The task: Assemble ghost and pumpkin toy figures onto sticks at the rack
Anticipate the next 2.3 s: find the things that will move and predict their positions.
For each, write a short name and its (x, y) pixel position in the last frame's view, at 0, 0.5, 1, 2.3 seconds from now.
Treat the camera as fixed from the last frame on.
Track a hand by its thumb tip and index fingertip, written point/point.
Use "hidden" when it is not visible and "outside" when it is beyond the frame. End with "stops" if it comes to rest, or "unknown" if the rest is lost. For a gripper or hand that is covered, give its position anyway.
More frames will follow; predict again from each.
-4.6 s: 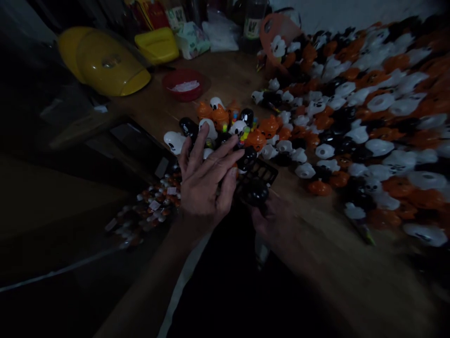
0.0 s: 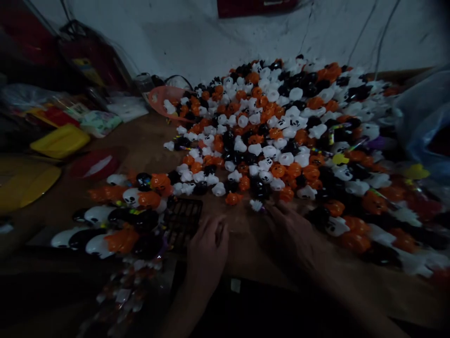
orange pumpkin figure: (233, 199) (230, 203) (212, 215) (230, 226)
toy stick with white top: (258, 206) (261, 208) (233, 231) (235, 232)
left hand: (224, 225)/(227, 216) (236, 208)/(232, 199) (209, 199)/(218, 206) (229, 209)/(240, 224)
right hand: (268, 215)/(263, 210) (270, 220)/(260, 209) (242, 240)/(235, 230) (239, 239)/(235, 230)

